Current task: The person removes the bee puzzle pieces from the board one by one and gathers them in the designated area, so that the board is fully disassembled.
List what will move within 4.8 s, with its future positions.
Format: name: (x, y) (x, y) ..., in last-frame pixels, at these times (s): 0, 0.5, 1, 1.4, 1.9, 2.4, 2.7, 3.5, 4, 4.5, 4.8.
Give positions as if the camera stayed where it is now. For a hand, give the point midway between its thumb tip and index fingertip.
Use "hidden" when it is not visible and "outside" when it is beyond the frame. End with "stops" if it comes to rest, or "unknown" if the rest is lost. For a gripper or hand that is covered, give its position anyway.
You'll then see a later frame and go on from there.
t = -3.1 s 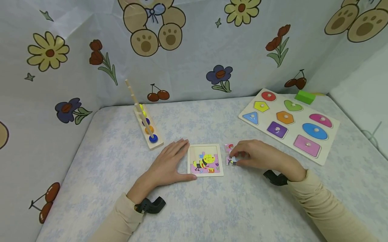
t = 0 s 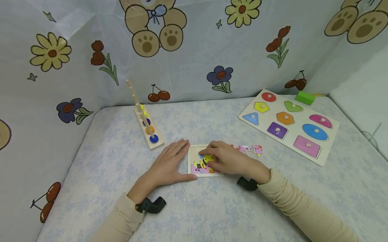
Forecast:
puzzle piece with bee stripes and blue wing: (204, 161) (204, 160) (204, 160) (204, 159) (205, 159) (207, 159) (210, 160) (226, 161) (234, 161) (240, 161) (243, 161)
right hand: (206, 160) (205, 161) (205, 161) (205, 161) (206, 160) (208, 161) (212, 160) (226, 163) (235, 162) (242, 161) (245, 161)

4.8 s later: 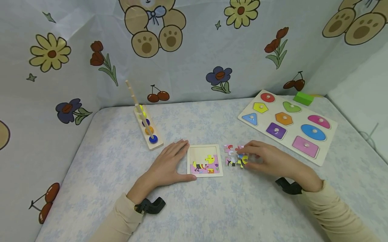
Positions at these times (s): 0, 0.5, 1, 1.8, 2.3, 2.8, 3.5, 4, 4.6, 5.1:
right hand: (244, 161) (247, 163) (247, 164) (245, 162) (236, 159) (224, 158) (215, 161) stops

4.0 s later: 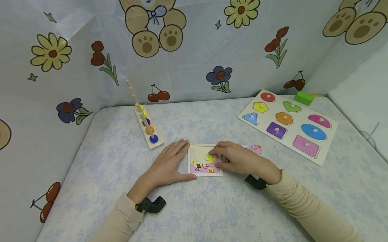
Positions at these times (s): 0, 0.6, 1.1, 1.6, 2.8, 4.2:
puzzle piece with yellow bee face: (212, 159) (212, 159) (212, 159) (213, 158) (226, 157) (251, 160)
right hand: (215, 162) (213, 162) (213, 161) (214, 161) (227, 161) (253, 162)

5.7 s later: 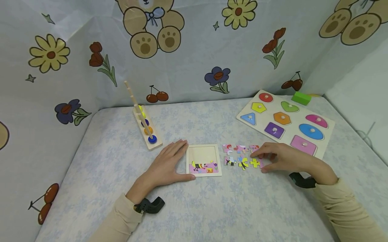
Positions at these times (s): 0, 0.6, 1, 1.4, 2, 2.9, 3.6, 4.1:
right hand: (259, 165) (253, 157) (242, 151) (226, 152) (211, 159) (198, 168) (197, 170) (196, 171)

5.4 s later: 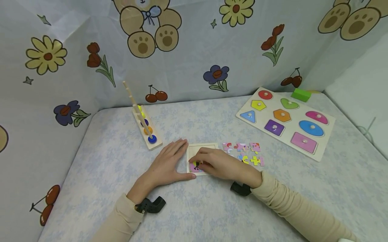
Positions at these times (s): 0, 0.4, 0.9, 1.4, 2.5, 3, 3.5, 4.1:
pink corner puzzle piece with bee leg: (195, 167) (195, 166) (198, 166) (201, 167) (220, 169) (227, 172) (230, 174) (230, 174)
right hand: (197, 165) (198, 165) (200, 165) (205, 167) (223, 168) (230, 172) (232, 175) (233, 174)

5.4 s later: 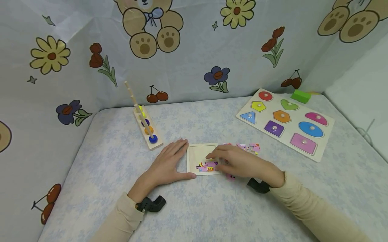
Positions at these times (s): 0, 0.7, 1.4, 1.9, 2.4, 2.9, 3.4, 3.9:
pink edge puzzle piece with bee belly: (203, 167) (203, 168) (203, 167) (203, 168) (204, 167) (207, 167) (216, 167) (225, 168)
right hand: (213, 165) (206, 168) (206, 169) (205, 169) (205, 169) (209, 168) (219, 169) (228, 170)

